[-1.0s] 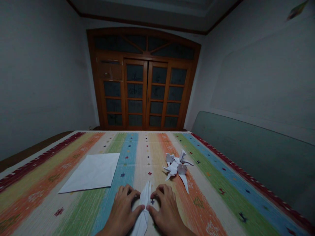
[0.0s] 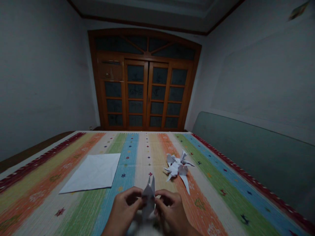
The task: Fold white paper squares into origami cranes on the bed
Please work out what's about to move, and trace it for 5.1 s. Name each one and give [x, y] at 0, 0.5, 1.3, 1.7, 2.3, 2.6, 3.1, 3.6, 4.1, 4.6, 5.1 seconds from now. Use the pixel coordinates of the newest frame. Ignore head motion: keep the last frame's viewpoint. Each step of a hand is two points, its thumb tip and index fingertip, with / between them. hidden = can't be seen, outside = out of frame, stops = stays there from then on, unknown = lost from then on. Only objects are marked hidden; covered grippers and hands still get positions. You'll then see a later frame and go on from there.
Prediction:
white origami crane: [149, 197] [148, 191] [151, 201] [149, 202] [149, 201] [149, 204] [150, 206] [147, 206] [147, 202] [148, 200] [150, 200]
left hand: [149, 197]/[146, 200] [142, 201]/[144, 191] [147, 216]/[151, 202] [144, 209]/[150, 196] [144, 210]/[146, 194] [143, 204]/[145, 200] [148, 211]/[146, 204] [148, 207]/[147, 195] [150, 211]/[144, 213] [145, 213]/[144, 221] [142, 210]/[149, 209]
right hand: [151, 197]/[150, 198] [150, 201]/[152, 206] [152, 202]/[148, 203] [148, 204]/[143, 201] [142, 221]/[143, 208] [144, 225]/[142, 205] [153, 234]/[140, 206] [145, 223]/[141, 199] [143, 221]/[139, 200] [141, 221]/[142, 195] [143, 221]/[142, 194]

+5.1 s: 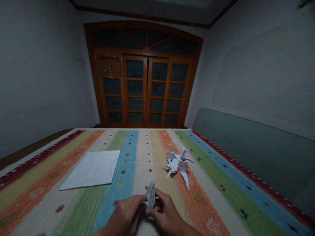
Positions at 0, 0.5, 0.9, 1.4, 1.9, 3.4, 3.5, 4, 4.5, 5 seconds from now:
left hand: [142, 206]/[149, 205] [140, 207]/[145, 211] [140, 205]/[146, 210] [143, 206]/[149, 206] [140, 204]/[145, 202] [144, 210]/[147, 207] [144, 209]/[147, 207] [143, 208]/[146, 206] [142, 211]/[145, 209] [141, 210]/[144, 208]
right hand: [144, 216]/[142, 190] [144, 214]/[143, 199] [145, 214]/[142, 202] [147, 207]/[143, 192] [150, 199]/[148, 193] [148, 203]/[149, 193] [148, 202]/[152, 194] [150, 203]/[155, 186] [151, 204]/[156, 198] [150, 203]/[153, 189]

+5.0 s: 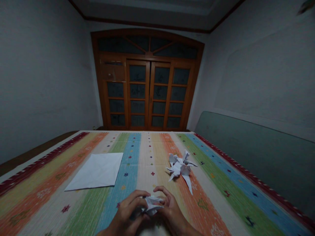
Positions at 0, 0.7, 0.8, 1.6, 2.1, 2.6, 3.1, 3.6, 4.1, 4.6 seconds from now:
white origami crane: [153, 205] [149, 200] [148, 199] [150, 200] [150, 202] [151, 204] [151, 203] [150, 207] stops
left hand: [144, 213]/[147, 211] [147, 212]/[147, 207] [147, 210]/[146, 204] [148, 215]/[146, 206] [148, 215]/[147, 208] [150, 218]/[149, 211] [144, 207]/[150, 206] [150, 218]/[148, 199] [150, 206]/[147, 196] [150, 209]/[151, 196]
right hand: [152, 206]/[156, 192] [149, 203]/[152, 204] [150, 203]/[151, 202] [150, 205]/[149, 205] [149, 206]/[154, 211] [150, 205]/[149, 211] [150, 203]/[150, 205] [153, 206]/[149, 208] [161, 195]/[156, 189] [157, 200]/[156, 200]

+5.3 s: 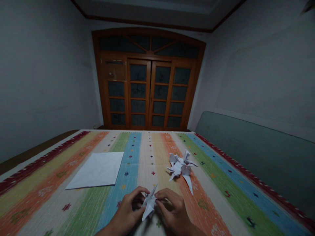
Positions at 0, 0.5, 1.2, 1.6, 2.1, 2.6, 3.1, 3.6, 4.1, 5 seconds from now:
white origami crane: [150, 203] [151, 203] [150, 203] [150, 205] [150, 209] [150, 212] [149, 211] [149, 207] [152, 204] [152, 202]
left hand: [153, 209]/[151, 197] [151, 211]/[153, 201] [147, 202]/[149, 199] [146, 206]/[150, 203] [148, 206]/[151, 205] [145, 212]/[157, 208] [143, 212]/[158, 205] [143, 208]/[157, 200] [144, 203]/[153, 201] [146, 202]/[150, 201]
right hand: [158, 200]/[155, 201] [156, 197]/[156, 199] [161, 194]/[158, 196] [162, 195]/[158, 199] [158, 197]/[158, 193] [157, 198]/[156, 195] [156, 200]/[158, 199] [155, 199]/[156, 198] [156, 195]/[160, 196] [157, 194]/[163, 192]

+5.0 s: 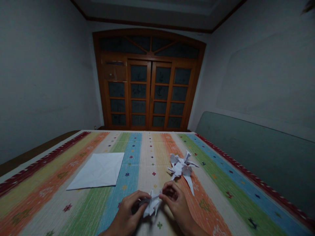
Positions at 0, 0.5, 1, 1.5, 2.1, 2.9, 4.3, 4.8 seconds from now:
white origami crane: [153, 203] [151, 200] [159, 186] [187, 164] [208, 158] [193, 163] stops
left hand: [147, 204]/[151, 202] [147, 203]/[149, 200] [148, 200]/[148, 193] [148, 197]/[147, 201] [148, 199]/[147, 203] [148, 200]/[147, 203] [132, 188]/[138, 186] [112, 179]/[113, 167]
right hand: [158, 195]/[164, 193] [151, 211]/[153, 201] [164, 188]/[162, 182] [191, 163]/[190, 158] [210, 161]/[210, 155] [199, 165]/[195, 161] [164, 203]/[158, 192] [165, 202]/[158, 192]

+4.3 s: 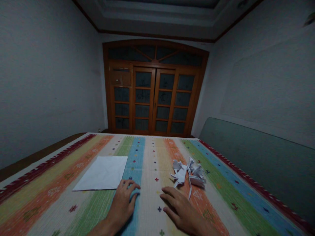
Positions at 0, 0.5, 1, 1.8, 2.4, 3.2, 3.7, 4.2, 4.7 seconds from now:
white paper square: [103, 173] [103, 172] [122, 170] [148, 192] [147, 191] [150, 196] stops
left hand: [135, 193]/[140, 190] [115, 182]/[117, 171] [119, 189]/[128, 178] [133, 211]/[145, 212] [127, 201]/[138, 196] [132, 196]/[133, 177] [136, 210]/[143, 204] [139, 221]/[150, 203] [138, 219]/[147, 199]
right hand: [166, 210]/[160, 198] [167, 209]/[160, 199] [169, 207]/[160, 196] outside/[156, 201] [168, 230]/[156, 202] [168, 202]/[167, 179] [167, 204]/[161, 202] [160, 224]/[153, 203] [160, 221]/[155, 198]

